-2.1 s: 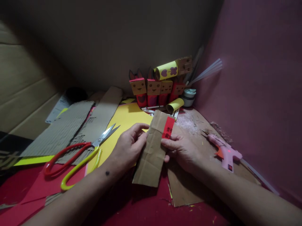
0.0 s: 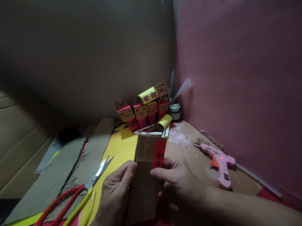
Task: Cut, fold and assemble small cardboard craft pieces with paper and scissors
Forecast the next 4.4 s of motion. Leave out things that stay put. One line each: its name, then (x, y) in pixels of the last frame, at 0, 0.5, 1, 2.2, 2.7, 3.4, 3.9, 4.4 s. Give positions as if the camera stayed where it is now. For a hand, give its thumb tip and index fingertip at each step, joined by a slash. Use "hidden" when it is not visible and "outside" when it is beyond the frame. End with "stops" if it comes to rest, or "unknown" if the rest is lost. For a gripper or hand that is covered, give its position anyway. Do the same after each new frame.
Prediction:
cardboard strip with red label: (148, 176) (149, 173) (150, 171) (183, 189) (185, 189) (186, 197) stops
cardboard strip with black end: hidden (131, 199) (130, 201) outside (182, 224) (179, 216) stops
white marker with blue band: hidden hidden hidden (144, 176) (144, 176) hidden hidden (142, 169)
left hand: (139, 164)/(138, 180) (140, 158)/(147, 167) (143, 161)/(148, 172) (178, 202)/(184, 196) (179, 203)/(186, 197) (148, 172)/(154, 171) (142, 169)/(144, 170) (139, 176)/(143, 168)
right hand: (150, 171)/(146, 172) (153, 162)/(148, 163) (154, 162)/(150, 162) unknown

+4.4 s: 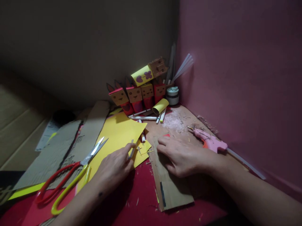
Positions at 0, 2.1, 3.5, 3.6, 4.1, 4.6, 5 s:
white marker with blue band: (133, 151) (130, 148) (119, 129) (119, 129) (117, 127) (119, 128) (116, 126)
left hand: (130, 157)/(135, 150) (110, 156)/(113, 157) (124, 136)/(123, 140) (123, 135)/(123, 139) (123, 132)/(124, 135) (127, 133)/(127, 138) (122, 130)/(124, 134)
right hand: (167, 163)/(162, 158) (168, 163)/(165, 163) (169, 164)/(166, 164) stops

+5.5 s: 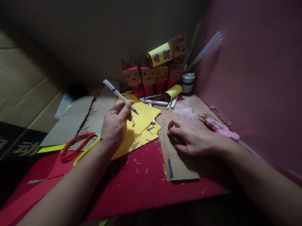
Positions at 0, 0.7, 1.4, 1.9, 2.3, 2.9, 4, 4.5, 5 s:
white marker with blue band: (121, 97) (149, 115) (150, 123) (151, 123) (152, 124) (150, 122) (149, 134) (153, 137) (155, 138)
left hand: (133, 105)/(136, 104) (162, 119)/(159, 125) (161, 127)/(162, 133) (162, 126)/(163, 131) (162, 127)/(164, 131) (161, 125)/(162, 131) (163, 142)/(165, 148) (166, 144)/(166, 150) (167, 145)/(166, 152)
right hand: (178, 144)/(171, 140) (177, 143)/(173, 143) (176, 143)/(170, 145) (176, 142)/(170, 145) (175, 142)/(171, 146) (176, 143)/(170, 146) (172, 155)/(173, 146) stops

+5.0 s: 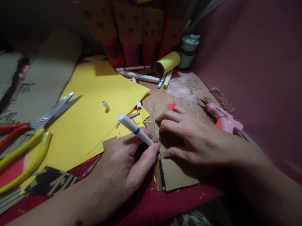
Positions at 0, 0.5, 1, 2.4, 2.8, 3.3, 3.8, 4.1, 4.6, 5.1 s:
white marker with blue band: (140, 133) (122, 130) (105, 114) hidden hidden hidden hidden hidden (55, 94) hidden
small white marker cap: (106, 105) (106, 105) hidden (99, 109) (91, 120) (92, 124) (84, 125) (79, 127) (87, 120) (89, 115)
left hand: (159, 144)/(157, 155) (149, 142)/(150, 153) (117, 118)/(128, 104) outside/(22, 106) (20, 114)/(44, 123) (33, 120)/(50, 132) (39, 121)/(42, 129) (28, 126)/(31, 134) (100, 92)/(91, 101) (159, 130)/(157, 119)
right hand: (164, 152)/(166, 141) (164, 154)/(164, 141) (163, 156)/(165, 141) (108, 111)/(102, 111) (105, 123)/(99, 125) (103, 125)/(100, 127) (93, 127)/(98, 130) (89, 128)/(92, 131) (169, 105)/(167, 100) (167, 134)/(175, 109)

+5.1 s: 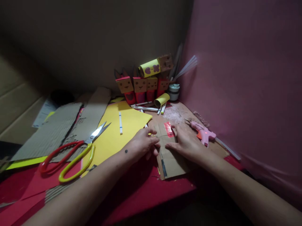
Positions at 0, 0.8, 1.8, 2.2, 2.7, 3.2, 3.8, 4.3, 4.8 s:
cardboard strip with red label: (170, 148) (124, 136) (125, 156) stops
cardboard strip with black end: (163, 166) (163, 166) (164, 123) (155, 122) (150, 123) (155, 117) (161, 119) (152, 111) (154, 113)
left hand: (160, 139)/(158, 133) (127, 118)/(120, 113) (145, 124)/(145, 122) (142, 124)/(142, 122) (140, 121)/(140, 119) (146, 124)/(147, 120) (156, 127)/(154, 126) (149, 126)/(149, 125) (148, 125)/(145, 116)
right hand: (166, 144)/(169, 127) (178, 125)/(180, 123) (171, 116)/(171, 115) (161, 113)/(158, 109) (154, 113)/(152, 111) (160, 120)/(156, 116) (162, 118)/(157, 115) (152, 111)/(156, 118) (153, 111)/(155, 118)

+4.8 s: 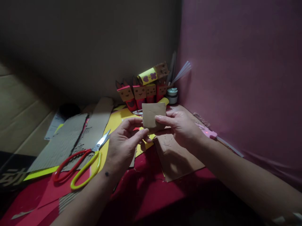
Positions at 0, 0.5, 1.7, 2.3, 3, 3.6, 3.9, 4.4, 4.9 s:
cardboard strip with black end: (154, 118) (151, 130) (146, 137) (148, 134) (145, 126) stops
left hand: (150, 129)/(146, 121) (147, 129)/(141, 120) (147, 132)/(139, 120) (147, 131)/(142, 122) (146, 132)/(141, 123) (143, 130)/(142, 124) stops
right hand: (153, 116)/(156, 122) (154, 126)/(154, 106) (147, 133)/(146, 122) (150, 131)/(149, 120) (147, 130)/(149, 125) (149, 129)/(151, 126) (149, 126)/(150, 124) stops

